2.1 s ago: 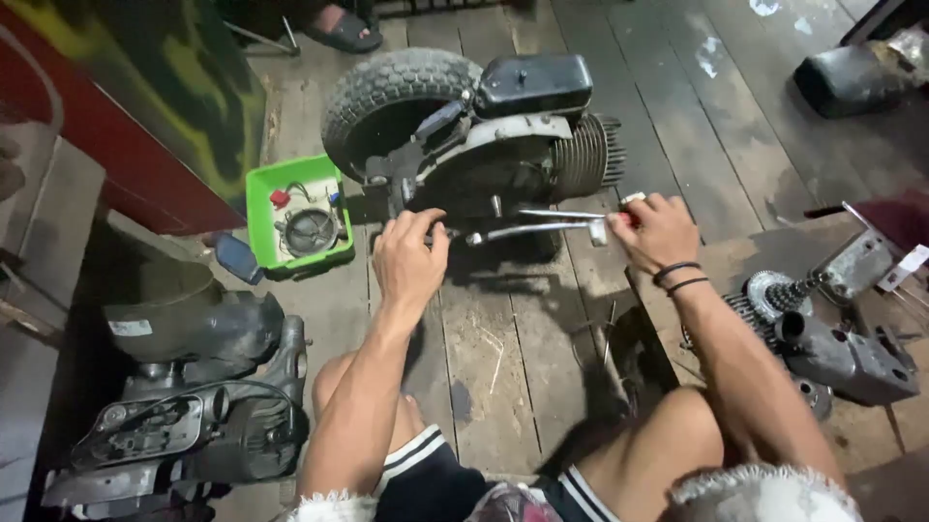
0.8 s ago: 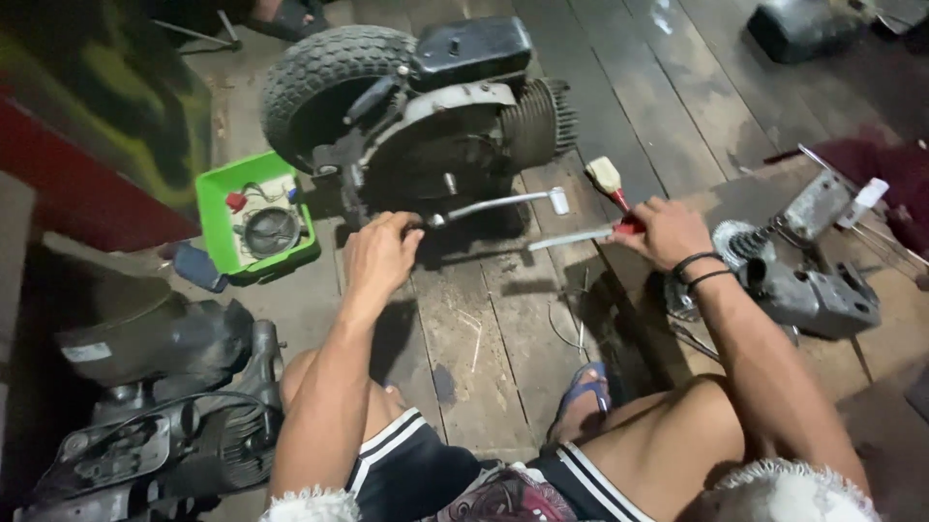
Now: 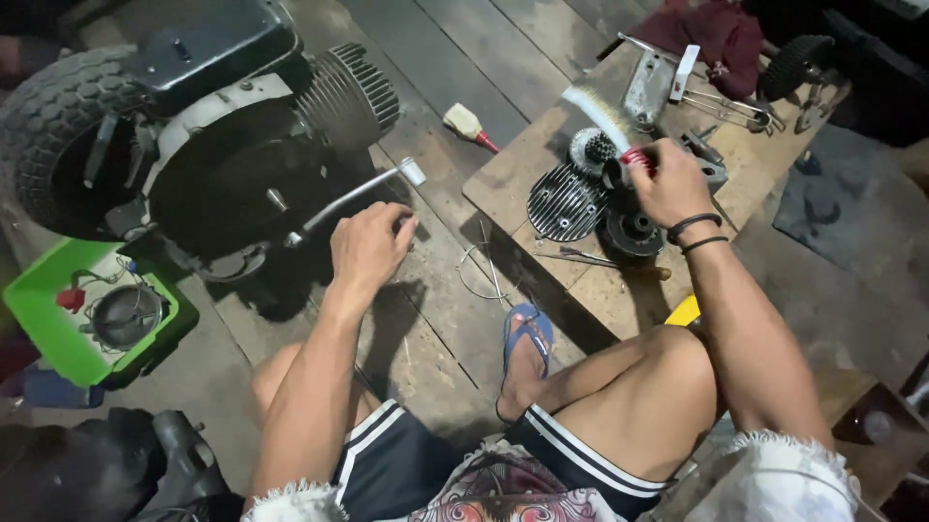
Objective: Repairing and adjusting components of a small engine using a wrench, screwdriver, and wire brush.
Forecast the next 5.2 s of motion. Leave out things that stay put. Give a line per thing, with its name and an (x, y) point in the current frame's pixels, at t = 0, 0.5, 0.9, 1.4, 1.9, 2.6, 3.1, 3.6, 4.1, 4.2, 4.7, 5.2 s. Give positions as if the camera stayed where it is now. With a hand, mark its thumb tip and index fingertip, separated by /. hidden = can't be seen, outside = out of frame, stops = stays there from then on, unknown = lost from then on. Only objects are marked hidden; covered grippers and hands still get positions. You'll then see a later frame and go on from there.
red-handled wire brush: (613, 133) (600, 136) (598, 136) (534, 130) stops
bent metal wire: (479, 271) (479, 271) (479, 271) (479, 271) (479, 271) (479, 271) (479, 271) (450, 242) (315, 206) (319, 197) (338, 158) (318, 141)
left hand: (411, 223)/(407, 218) (421, 205)/(415, 197) (417, 209)/(416, 196) (404, 241)/(404, 218) (418, 247)/(426, 230) (420, 253)/(421, 236) (413, 253)/(413, 237) (404, 245)/(406, 224) (336, 207)/(334, 190) (327, 209)/(324, 193) (314, 228)/(309, 209) (312, 221)/(306, 204)
right hand: (632, 168)/(645, 155) (624, 164)/(642, 152) (615, 157)/(626, 137) (565, 161)/(575, 146) (485, 270)/(492, 265) (537, 287)/(540, 285) (551, 301)/(551, 302) (482, 263)/(495, 265) (404, 161)/(406, 186) (385, 128)/(401, 157) (352, 60)/(363, 54) (354, 62)/(367, 57)

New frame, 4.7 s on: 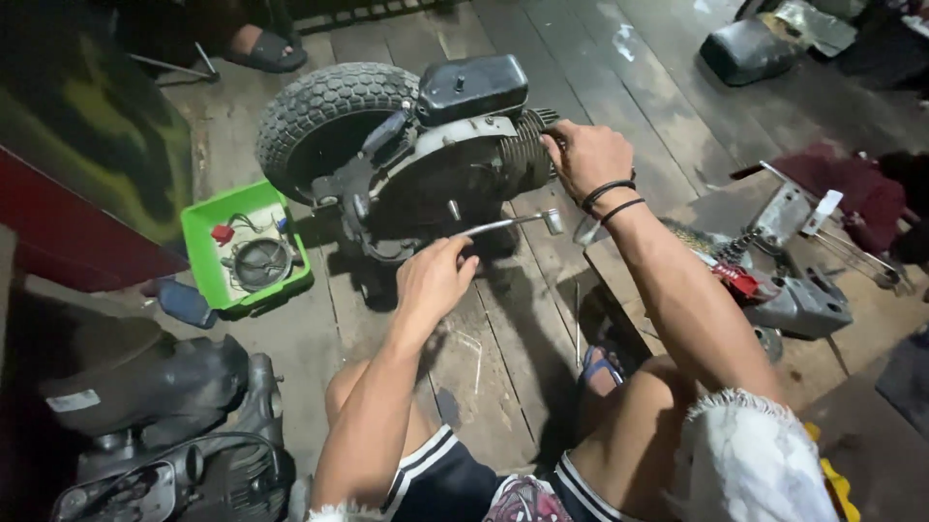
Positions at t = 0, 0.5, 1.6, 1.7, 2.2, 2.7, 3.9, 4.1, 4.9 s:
bent metal wire: (579, 225) (557, 202) (555, 210) (553, 215) (527, 227) (551, 208) (548, 205) (547, 208) (554, 212)
right hand: (554, 142)/(560, 139) (545, 142)/(556, 141) (533, 154)/(545, 154) (532, 159)/(542, 157) (525, 183)/(534, 180) (530, 160)/(544, 160) (540, 155)/(530, 153) (538, 162)/(528, 159) (543, 150)/(530, 150)

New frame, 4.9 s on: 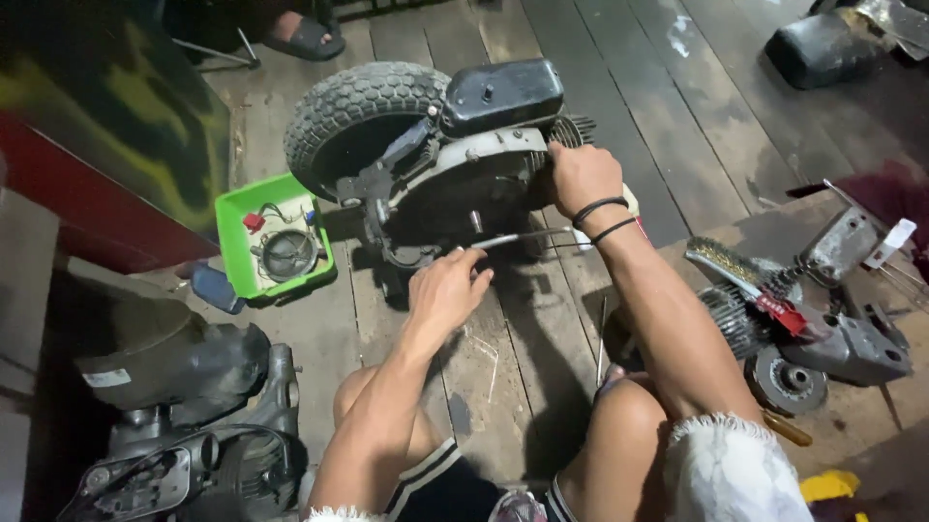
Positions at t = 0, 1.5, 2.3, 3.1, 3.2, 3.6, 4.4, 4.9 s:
bent metal wire: (566, 244) (594, 256) (588, 255) (559, 244) (560, 244) (547, 237) (569, 189) (595, 253)
left hand: (486, 275)/(482, 259) (480, 274)/(476, 256) (479, 275)/(476, 258) (526, 264)/(517, 235) (551, 254)/(535, 222) (549, 247)/(541, 259) (560, 253)/(559, 232) (552, 255)/(550, 237)
right hand: (566, 159)/(553, 157) (574, 185)/(580, 175) (580, 179)/(577, 167) (550, 169)/(560, 166) (555, 168)/(559, 170) (538, 183)/(541, 200) (566, 199)/(571, 208) (572, 172)/(568, 145)

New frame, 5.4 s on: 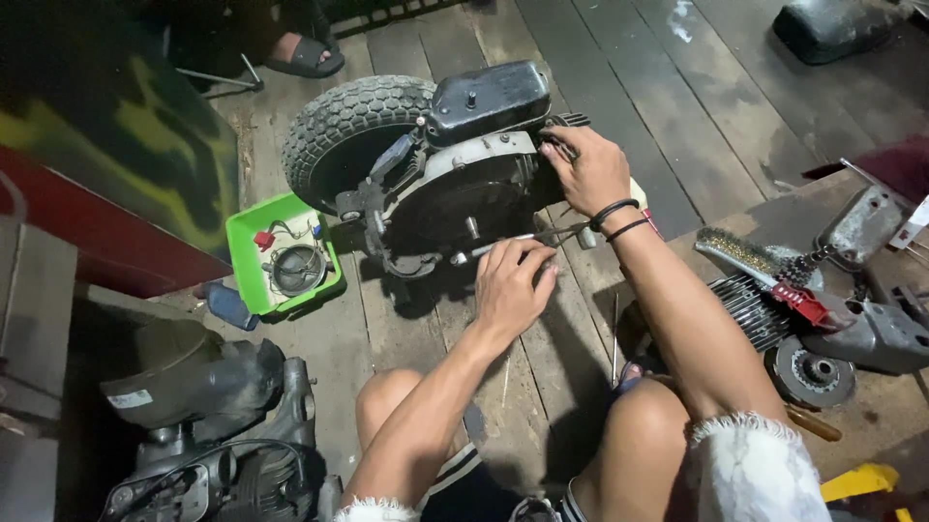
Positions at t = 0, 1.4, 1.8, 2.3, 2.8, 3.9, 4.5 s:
bent metal wire: (572, 232) (592, 270) (589, 254) (576, 254) (572, 259) (568, 254) (566, 251)
left hand: (555, 269)/(552, 254) (537, 268)/(533, 255) stops
right hand: (547, 149)/(548, 134) (561, 191)/(569, 171) (576, 177)/(580, 175) (556, 180)/(562, 184) (550, 179)/(561, 186) (551, 179)/(566, 184) (553, 187)/(567, 185)

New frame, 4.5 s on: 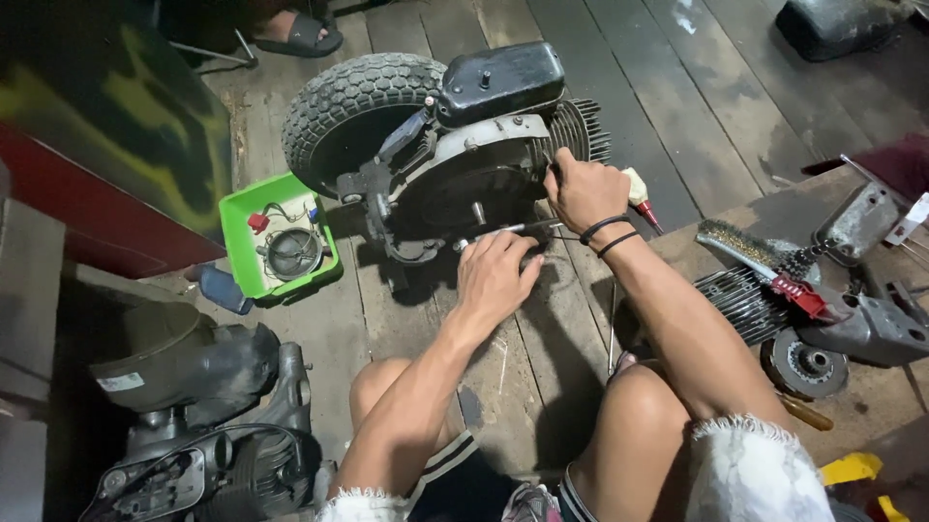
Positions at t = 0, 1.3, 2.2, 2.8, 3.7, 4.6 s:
right hand: (555, 173)/(569, 171) (562, 162)/(572, 170) (566, 159)/(572, 150) (559, 158)/(565, 153) stops

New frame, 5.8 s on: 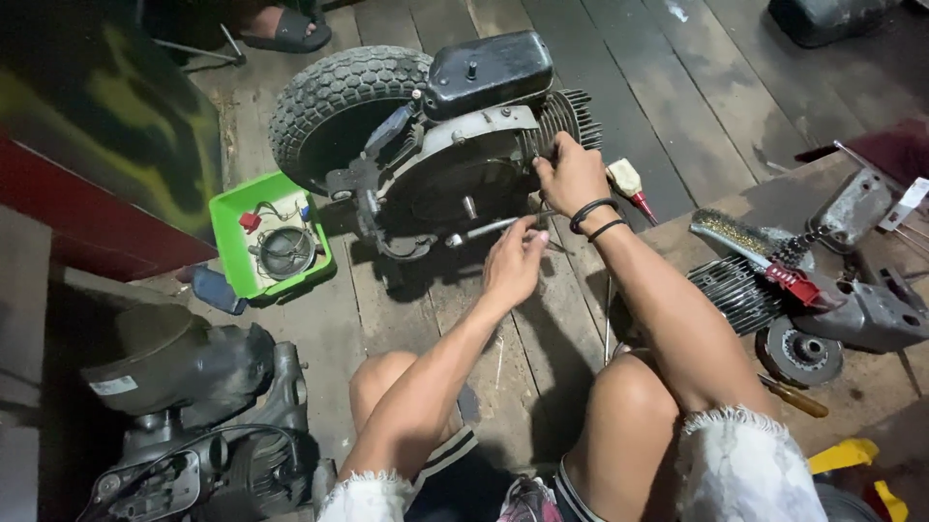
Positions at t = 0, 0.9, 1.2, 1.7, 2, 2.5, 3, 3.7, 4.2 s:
bent metal wire: (544, 225) (534, 244) (533, 242) (535, 245) (535, 273) (536, 268) stops
left hand: (545, 239)/(537, 223) (531, 237)/(531, 237) (531, 233)/(536, 233) (530, 232)/(537, 230) (529, 231)/(538, 231) (531, 230)/(538, 230) (530, 227)/(538, 225) (534, 222)/(541, 220) (538, 226)/(544, 222)
right hand: (540, 162)/(551, 158) (534, 180)/(547, 179) (538, 179)/(549, 180) (542, 173)/(555, 168) (544, 172)/(556, 165) (542, 178)/(555, 171) (545, 168)/(557, 163) stops

